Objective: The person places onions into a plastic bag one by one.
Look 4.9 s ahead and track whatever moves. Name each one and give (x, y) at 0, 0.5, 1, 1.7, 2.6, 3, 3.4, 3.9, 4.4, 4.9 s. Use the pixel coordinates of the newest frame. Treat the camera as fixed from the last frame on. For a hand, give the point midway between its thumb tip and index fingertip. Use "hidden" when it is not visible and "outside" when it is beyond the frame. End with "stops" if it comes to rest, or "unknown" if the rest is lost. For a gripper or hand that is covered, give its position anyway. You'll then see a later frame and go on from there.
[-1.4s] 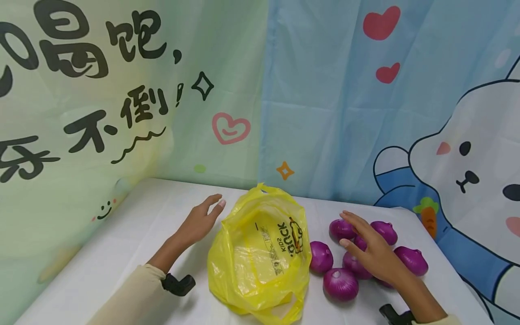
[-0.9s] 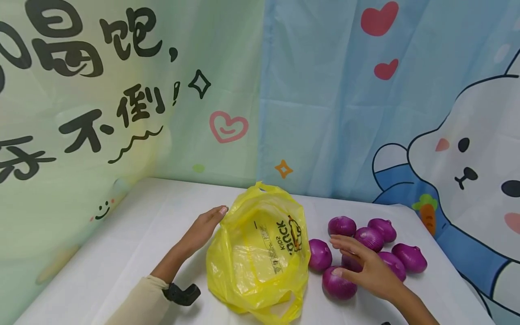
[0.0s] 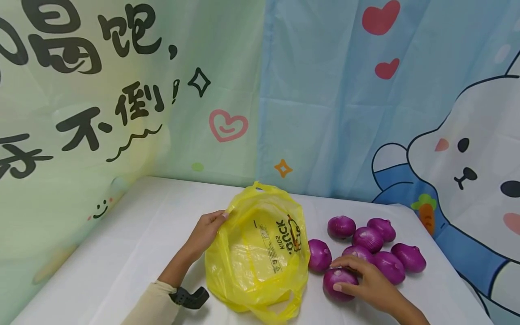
purple onion: (340, 283) (339, 286) (338, 271) (309, 240) (270, 224) (265, 231) (262, 236) stops
right hand: (334, 271) (336, 278) (335, 260) (310, 231) (273, 215) (268, 222) (265, 226) (261, 232) (265, 225) (288, 230)

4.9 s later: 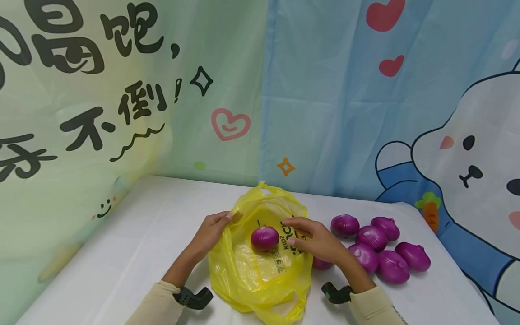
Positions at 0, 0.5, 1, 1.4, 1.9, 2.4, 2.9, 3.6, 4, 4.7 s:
purple onion: (322, 262) (322, 262) (333, 251) (333, 246) (340, 229) (319, 221) (295, 216) (278, 217) (267, 220) (252, 227)
right hand: (292, 229) (324, 234) (320, 246) (322, 246) (331, 230) (312, 221) (295, 214) (281, 213) (271, 215) (255, 223)

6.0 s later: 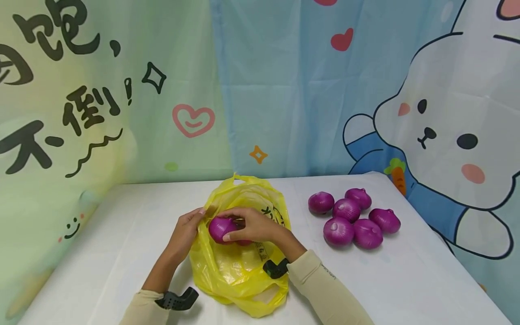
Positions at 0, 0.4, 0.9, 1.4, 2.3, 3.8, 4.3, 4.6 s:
purple onion: (223, 229) (221, 231) (221, 241) (220, 242) (215, 247) stops
purple onion: (339, 232) (339, 232) (339, 232) (339, 232) (339, 232) (337, 232) (325, 235) (322, 232)
right hand: (228, 225) (226, 228) (223, 241) (224, 233) (284, 214) (347, 222) (329, 230) (327, 229)

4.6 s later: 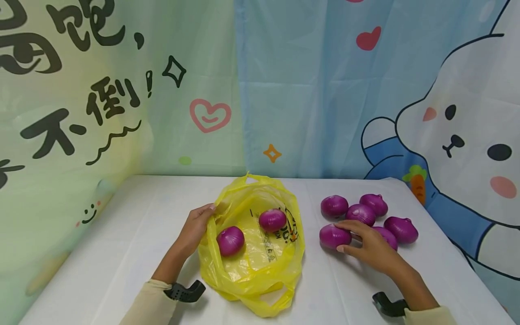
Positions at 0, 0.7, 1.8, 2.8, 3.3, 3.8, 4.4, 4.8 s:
purple onion: (335, 237) (317, 221) (265, 209) (241, 222) (242, 229) stops
right hand: (340, 233) (326, 218) (275, 205) (251, 218) (250, 224) (250, 223) (264, 217) (280, 222)

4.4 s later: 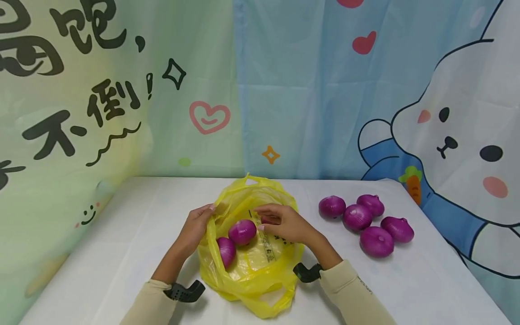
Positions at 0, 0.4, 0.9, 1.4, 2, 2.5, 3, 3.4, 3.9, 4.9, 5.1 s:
purple onion: (376, 241) (376, 241) (376, 241) (376, 241) (376, 241) (374, 240) (373, 237) (368, 230) (340, 223) (270, 224) (265, 224)
right hand: (263, 217) (279, 222) (316, 229) (369, 232) (391, 233) (375, 236) (374, 235) (370, 227) (348, 219) (277, 221) (270, 221)

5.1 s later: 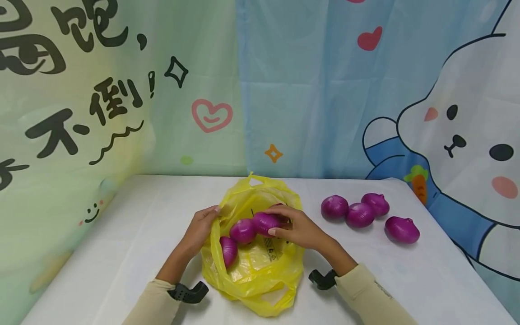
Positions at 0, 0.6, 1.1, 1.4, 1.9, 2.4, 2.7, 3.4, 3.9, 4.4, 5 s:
purple onion: (267, 224) (261, 232) (261, 243) stops
purple onion: (402, 230) (402, 230) (402, 230) (402, 230) (402, 230) (402, 230) (402, 230) (397, 233) (388, 234) (376, 224) (354, 209)
right hand: (272, 220) (266, 224) (282, 218) (298, 221) (347, 226) (395, 220) (407, 222) (396, 228) (388, 229) (379, 219) (359, 205)

